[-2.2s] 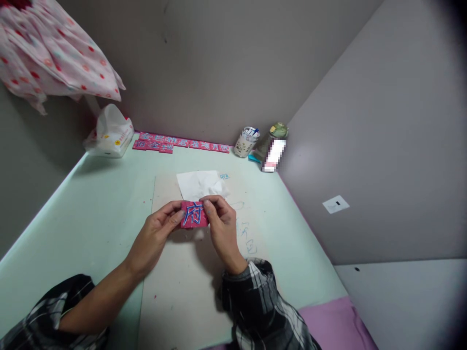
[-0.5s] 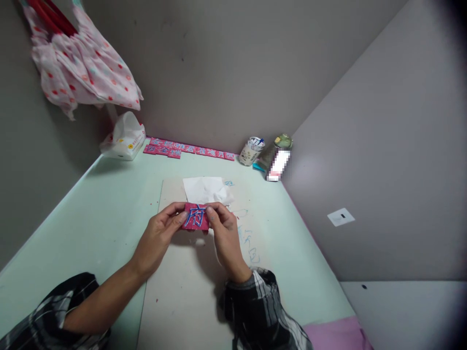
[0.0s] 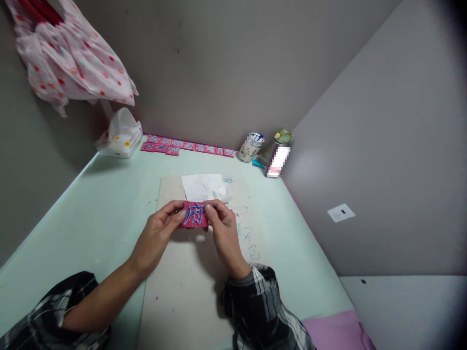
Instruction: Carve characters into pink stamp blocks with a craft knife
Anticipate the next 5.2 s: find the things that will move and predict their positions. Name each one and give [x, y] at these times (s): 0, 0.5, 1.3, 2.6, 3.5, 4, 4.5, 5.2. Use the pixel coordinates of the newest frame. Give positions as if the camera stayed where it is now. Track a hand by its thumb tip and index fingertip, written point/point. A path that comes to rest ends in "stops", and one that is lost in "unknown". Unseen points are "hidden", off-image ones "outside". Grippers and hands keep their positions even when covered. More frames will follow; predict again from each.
pink stamp block with blue characters: [194, 215] [195, 214] [195, 215] [197, 211] [197, 209] [197, 209] [196, 210] [201, 207]
left hand: [189, 210]/[192, 203] [188, 211]/[192, 205] [189, 211]/[193, 205] [188, 208]/[187, 204] [187, 214]/[189, 214] [187, 215]/[188, 216] [186, 215]/[187, 217] [182, 211]/[183, 209]
right hand: [206, 204]/[201, 212] [205, 204]/[201, 211] [204, 205]/[200, 213] [206, 201]/[203, 205] [203, 211]/[201, 205] [207, 205]/[204, 204] [206, 204]/[204, 204] [213, 201]/[209, 202]

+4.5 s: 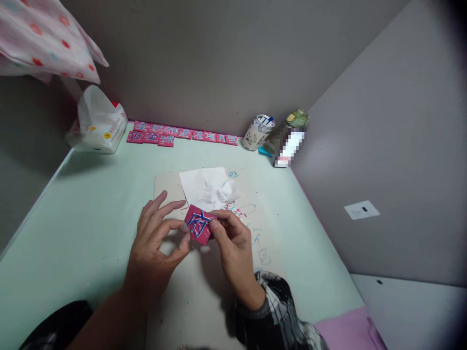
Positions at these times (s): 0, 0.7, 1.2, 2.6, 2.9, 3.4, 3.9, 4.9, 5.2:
pink stamp block with blue characters: [198, 225] [204, 221] [209, 225] [203, 238] [198, 239] [199, 241] [208, 233] [205, 237] [206, 231]
left hand: [186, 230]/[187, 233] [181, 227]/[181, 225] [180, 227]/[181, 231] [185, 226]/[182, 236] [181, 229]/[184, 234] [180, 226]/[187, 231] [187, 230]/[187, 234] [178, 241]/[191, 245] [179, 240]/[195, 250]
right hand: [211, 218]/[208, 217] [218, 213]/[214, 212] [207, 222]/[213, 212] [195, 238]/[192, 233] [197, 241]/[186, 230] [192, 237]/[197, 226] [200, 230]/[204, 222] [200, 246]/[201, 228] [207, 247]/[202, 204]

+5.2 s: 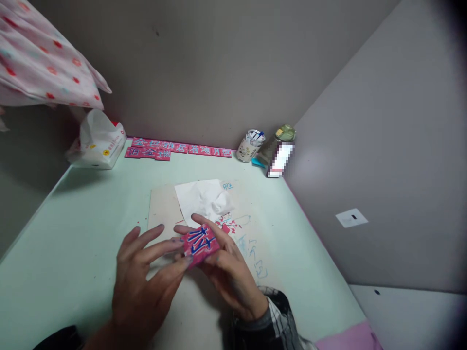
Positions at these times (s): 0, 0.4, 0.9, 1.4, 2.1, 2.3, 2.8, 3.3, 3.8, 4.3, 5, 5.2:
pink stamp block with blue characters: [200, 244] [205, 231] [192, 240] [187, 247] [187, 249] [187, 248] [190, 248] [184, 251] [181, 254] [183, 246] [178, 250] [173, 251]
left hand: [173, 255]/[188, 265] [192, 257]/[202, 257] [183, 244]/[180, 248] [175, 256]/[183, 255] [174, 249]/[173, 262] [175, 249]/[174, 262] [168, 239]/[165, 249] [169, 236]/[174, 248] [168, 237]/[175, 247] [177, 239]/[176, 232] [181, 245]/[190, 234] [179, 249]/[188, 236]
right hand: [199, 261]/[196, 217] [216, 226]/[193, 223] [199, 245]/[180, 230] [179, 269]/[186, 227] [200, 236]/[170, 243] [200, 233]/[172, 243] [205, 232]/[181, 245] [185, 249]/[181, 239] [197, 241]/[187, 255] [193, 245]/[194, 241] [192, 259]/[180, 247] [190, 264]/[175, 249]

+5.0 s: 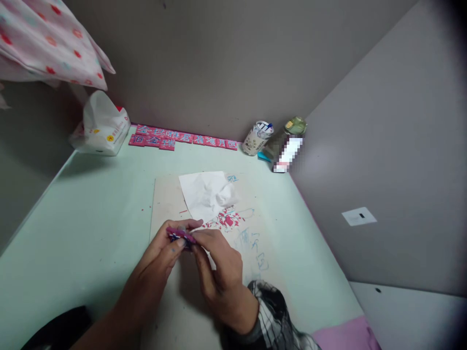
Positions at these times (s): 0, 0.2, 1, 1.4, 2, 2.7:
left hand: [186, 234]/[194, 224] [183, 237]/[192, 226] [178, 233]/[188, 228] [184, 235]/[194, 225] [191, 231]/[192, 226] [195, 238]/[182, 225]
right hand: [197, 249]/[185, 236] [195, 253]/[181, 238] [191, 244]/[186, 241] [190, 243]/[189, 240] [203, 242]/[202, 218] [202, 239]/[204, 219]

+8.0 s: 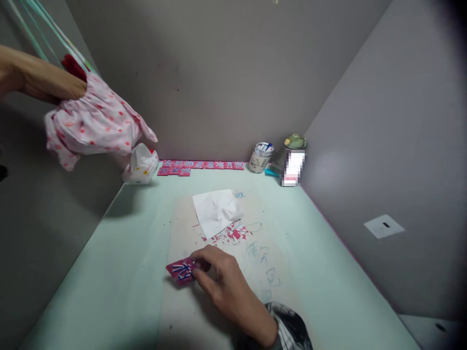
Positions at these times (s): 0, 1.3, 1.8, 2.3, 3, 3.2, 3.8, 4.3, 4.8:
pink stamp block with blue characters: [183, 270] [189, 265] [191, 262] [195, 260] stops
silver craft knife: hidden hidden hidden hidden [194, 249] [212, 246] [226, 231] [226, 232] [240, 239]
clear plastic knife cap: hidden hidden hidden hidden [177, 233] [131, 211] [192, 240] [195, 245] [230, 257]
right hand: [194, 271]/[186, 267] [200, 265]/[192, 260] [203, 261]/[196, 255] [203, 251]/[204, 225] [196, 252]/[192, 261] [205, 246]/[200, 251] [234, 225]/[230, 229] [232, 227]/[226, 236] [238, 235]/[232, 226]

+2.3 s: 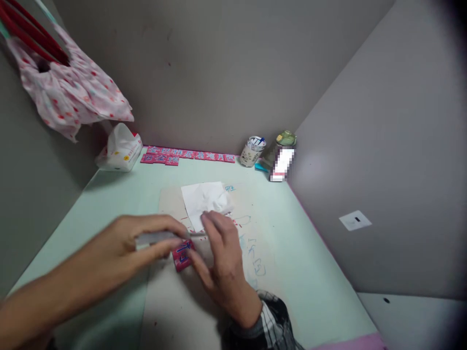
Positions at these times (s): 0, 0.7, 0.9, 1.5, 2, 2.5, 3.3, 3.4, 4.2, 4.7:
silver craft knife: hidden [183, 244] [202, 240] [219, 225] [219, 225] [232, 232] [226, 262] [226, 265] [225, 271] [224, 275]
clear plastic knife cap: hidden [165, 227] [108, 202] [180, 235] [184, 239] [221, 251] [255, 271] [256, 278] [253, 286] [253, 294]
right hand: [194, 246]/[196, 219] [186, 247]/[181, 256] [196, 241]/[190, 246] [228, 219]/[223, 223] [225, 221]/[218, 230] [230, 228]/[224, 220] [207, 251]/[205, 254] [204, 253]/[204, 257] [203, 255]/[202, 259] [202, 256]/[201, 261]

